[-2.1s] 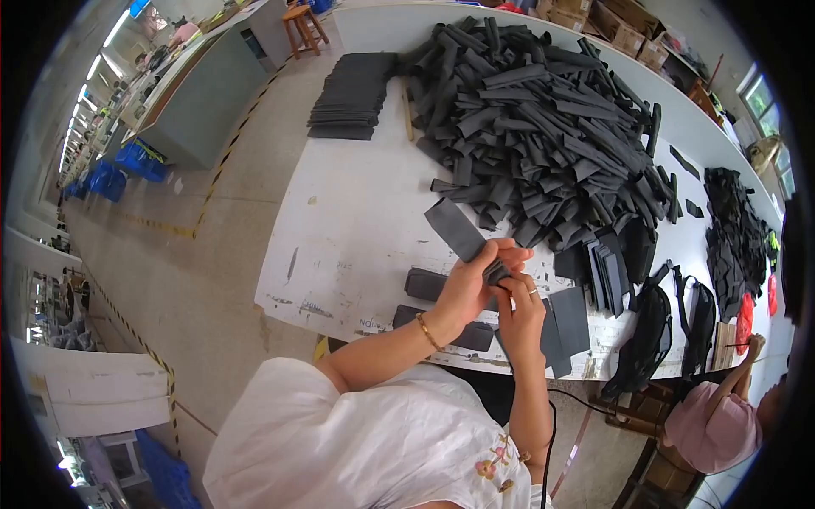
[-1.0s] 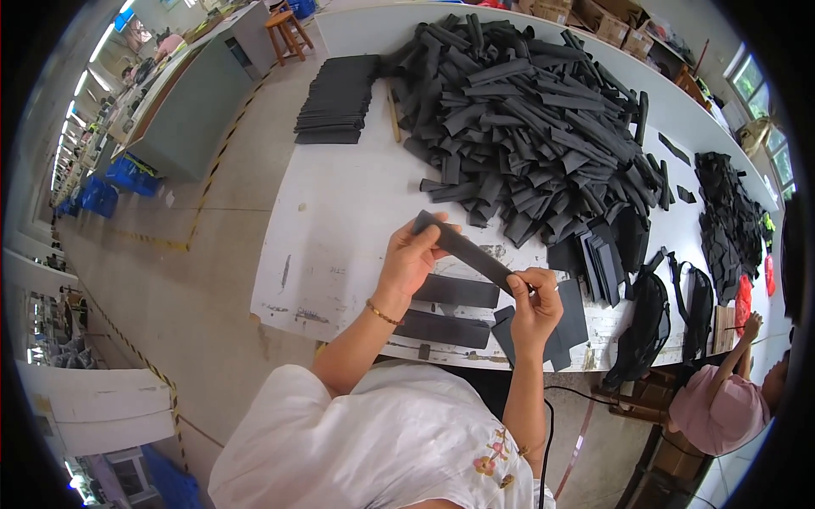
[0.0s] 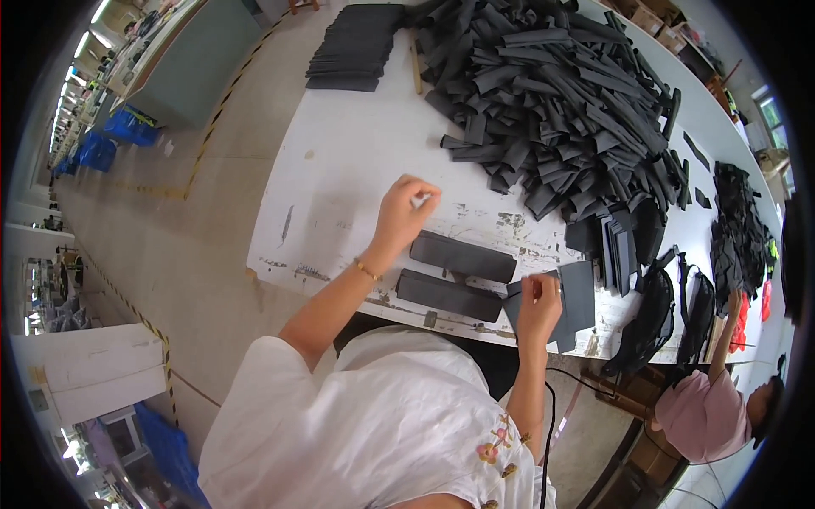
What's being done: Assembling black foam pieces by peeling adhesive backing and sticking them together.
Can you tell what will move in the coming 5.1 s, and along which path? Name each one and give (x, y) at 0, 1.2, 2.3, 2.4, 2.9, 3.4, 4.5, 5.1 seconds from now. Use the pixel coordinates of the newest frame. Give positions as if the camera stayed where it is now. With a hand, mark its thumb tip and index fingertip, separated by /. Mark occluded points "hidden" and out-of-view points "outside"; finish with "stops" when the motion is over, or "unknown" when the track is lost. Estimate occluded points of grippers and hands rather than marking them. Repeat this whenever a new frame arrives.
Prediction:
black fabric sleeve: hidden (532, 199) (493, 203) (495, 206) (501, 213) (486, 204) (483, 209) (472, 198)
dark foam insert strip: (513, 309) (561, 301) (529, 269) (531, 268) (534, 265) (523, 274) hidden hidden
left hand: (441, 200)/(434, 195) (524, 206)/(532, 208) (503, 209)/(509, 212) (503, 212)/(512, 214) (515, 227)/(523, 212) (526, 226)/(538, 237) (519, 220)/(537, 225) (502, 202)/(524, 206)
right hand: (525, 280)/(534, 277) (542, 303)/(565, 297) (516, 272)/(532, 257) (521, 272)/(535, 257) (519, 266)/(543, 248) (507, 271)/(526, 258) (520, 270)/(528, 272) (521, 257)/(523, 258)

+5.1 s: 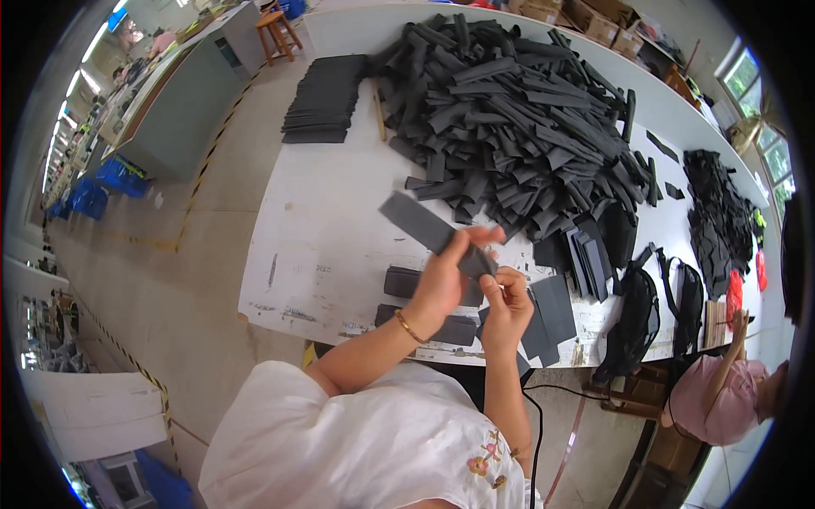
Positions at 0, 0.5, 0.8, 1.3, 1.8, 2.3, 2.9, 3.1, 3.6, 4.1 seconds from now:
black fabric sleeve: (436, 233) (442, 244) (442, 311) (430, 326) (439, 327) stops
black fabric sleeve: hidden hidden hidden hidden hidden (513, 232) (481, 216) (480, 231) (483, 238) (477, 228)
dark foam insert strip: hidden hidden (492, 328) (492, 328) (494, 333) (500, 331) (529, 315) (515, 297) (519, 287) (519, 290)
left hand: (462, 232)/(484, 233) (459, 237)/(482, 237) (407, 282)/(408, 270) (395, 312)/(392, 308) (501, 232)/(497, 230) (503, 234)/(502, 234) (493, 251)/(494, 235) (490, 249)/(494, 239) (491, 260)/(494, 249) (499, 276)/(494, 245)
right hand: (487, 281)/(490, 282) (499, 276)/(494, 277) (497, 315)/(497, 319) (471, 328)/(478, 327) (496, 357)/(509, 339) (498, 355)/(504, 344) (505, 322)/(530, 315) (501, 309)/(518, 302) (519, 299)/(527, 283) (513, 294)/(522, 278)

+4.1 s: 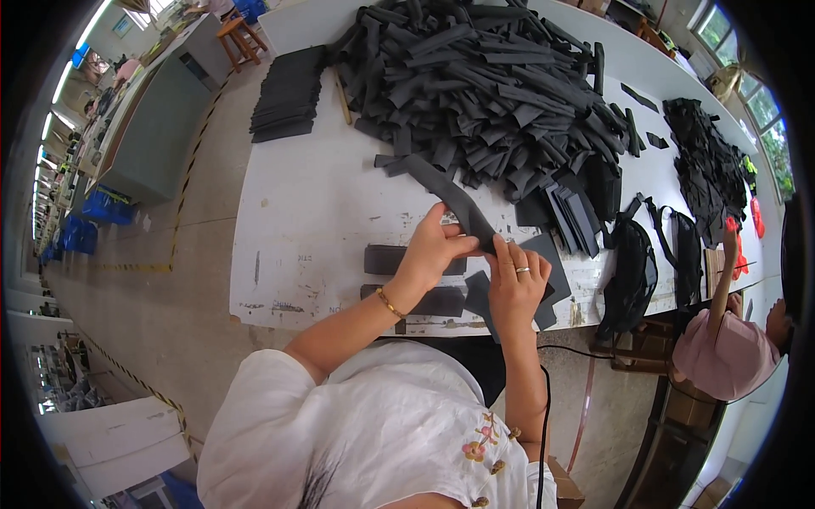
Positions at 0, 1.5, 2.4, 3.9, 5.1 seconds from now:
black fabric sleeve: (448, 195) (416, 203) (426, 209) (411, 261) (411, 261)
dark foam insert strip: (479, 298) (479, 298) (479, 298) (488, 300) (494, 273)
left hand: (475, 240)/(467, 209) (447, 204)/(465, 203) (436, 195)/(457, 187) (430, 157)/(424, 154) (425, 193)/(436, 190)
right hand: (492, 256)/(498, 238) (468, 258)/(473, 254) (486, 251)/(494, 248) (498, 317)/(504, 302) (482, 272)/(506, 257)

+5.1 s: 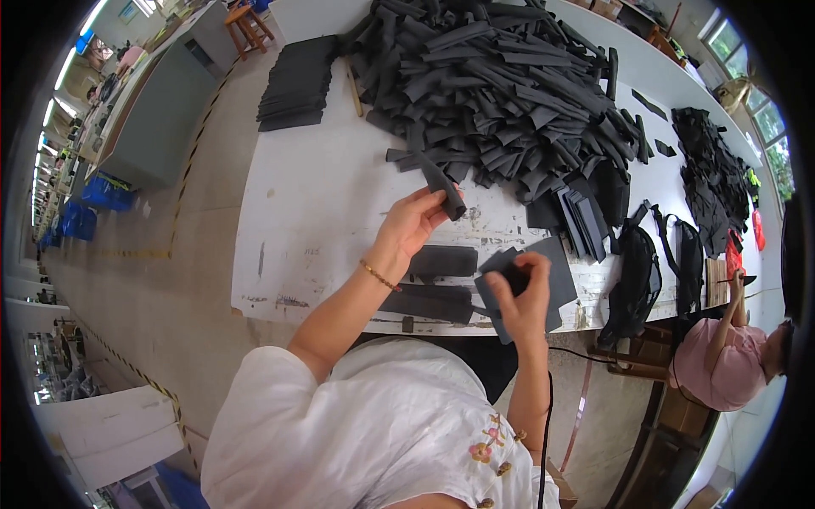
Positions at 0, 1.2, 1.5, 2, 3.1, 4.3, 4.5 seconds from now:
black fabric sleeve: (441, 186) (534, 267) (542, 243) (505, 209) (469, 214) (465, 207) (456, 209)
dark foam insert strip: (507, 275) (607, 255) (598, 285) (530, 282) (514, 282) hidden hidden
left hand: (440, 190)/(451, 187) (523, 290)/(522, 283) (537, 263)/(536, 261) (509, 221)/(512, 220) (513, 225)/(518, 230) (493, 210)/(512, 206) (491, 219)/(510, 218)
right hand: (495, 273)/(520, 259) (632, 252)/(624, 248) (606, 265)/(612, 265) (523, 300)/(547, 277) (498, 280)/(523, 264) (503, 272)/(510, 268) (500, 270)/(507, 267)

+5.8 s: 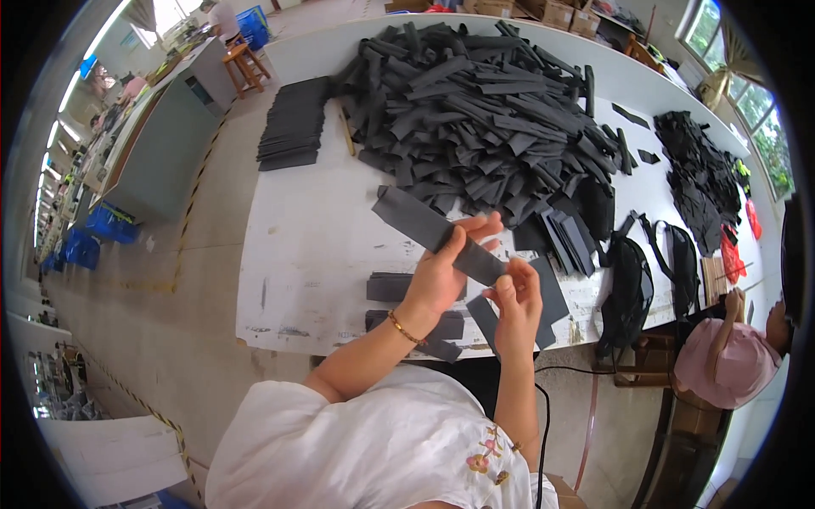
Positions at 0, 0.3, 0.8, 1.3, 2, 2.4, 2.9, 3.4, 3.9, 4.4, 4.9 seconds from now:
black fabric sleeve: (433, 347) (433, 347) (433, 347) (417, 329) hidden hidden hidden hidden hidden hidden hidden
black fabric sleeve: (439, 235) (442, 245) (407, 356) (405, 343) (401, 326) (418, 322) stops
black fabric sleeve: hidden hidden hidden hidden hidden hidden hidden hidden (431, 192) (432, 202) (438, 227)
dark foam insert strip: (484, 319) (484, 319) (484, 319) (484, 319) (484, 319) (484, 319) (484, 319) (484, 316) (497, 312) (541, 280) (468, 285)
left hand: (459, 229)/(483, 222) (460, 231)/(485, 225) (387, 347)/(382, 327) (384, 330)/(382, 316) (375, 326)/(372, 318) (425, 306)/(425, 279) (427, 303)/(425, 277) (423, 275)/(425, 253) (425, 192)/(422, 186) (434, 202)/(436, 206) (440, 216)/(439, 218)
right hand: (502, 274)/(501, 266) (506, 269)/(500, 270) (458, 356)/(462, 356) (457, 353)/(462, 354) (457, 320)/(460, 318) (456, 317)/(460, 310) (418, 310)/(436, 275) (492, 337)/(503, 319) (506, 329)/(510, 323) (542, 293)/(551, 275) (476, 301)/(481, 279)

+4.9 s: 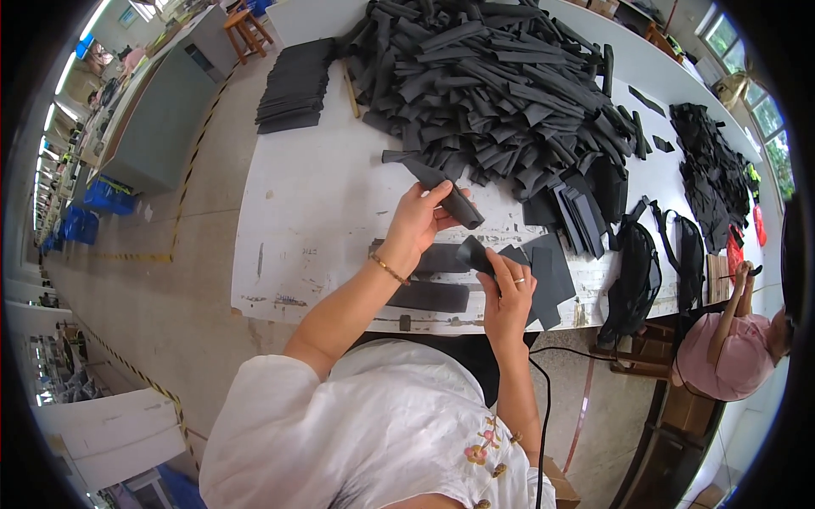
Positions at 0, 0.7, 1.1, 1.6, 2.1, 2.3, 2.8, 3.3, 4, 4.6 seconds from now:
black fabric sleeve: (446, 193) (449, 199) (449, 192) (435, 206) (434, 196) (433, 191) (436, 201) (433, 203) (427, 201) (421, 256)
dark foam insert strip: (478, 257) (497, 242) (499, 245) (472, 254) (480, 265) hidden hidden hidden hidden hidden
left hand: (449, 182)/(447, 184) (461, 194)/(453, 189) (472, 201)/(452, 186) (470, 200)/(478, 211) (473, 210)/(479, 219) (478, 212)/(482, 224) (456, 194)/(478, 196) (461, 207)/(480, 210) (441, 189)/(469, 182) (383, 238)/(382, 231)
right hand: (483, 274)/(490, 251) (509, 259)/(507, 244) (502, 255)/(506, 234) (466, 257)/(480, 239) (474, 265)/(482, 254) (472, 264)/(481, 252) (482, 259)/(487, 257) (478, 255)/(482, 251) (495, 233)/(490, 235) (468, 250)/(475, 252)

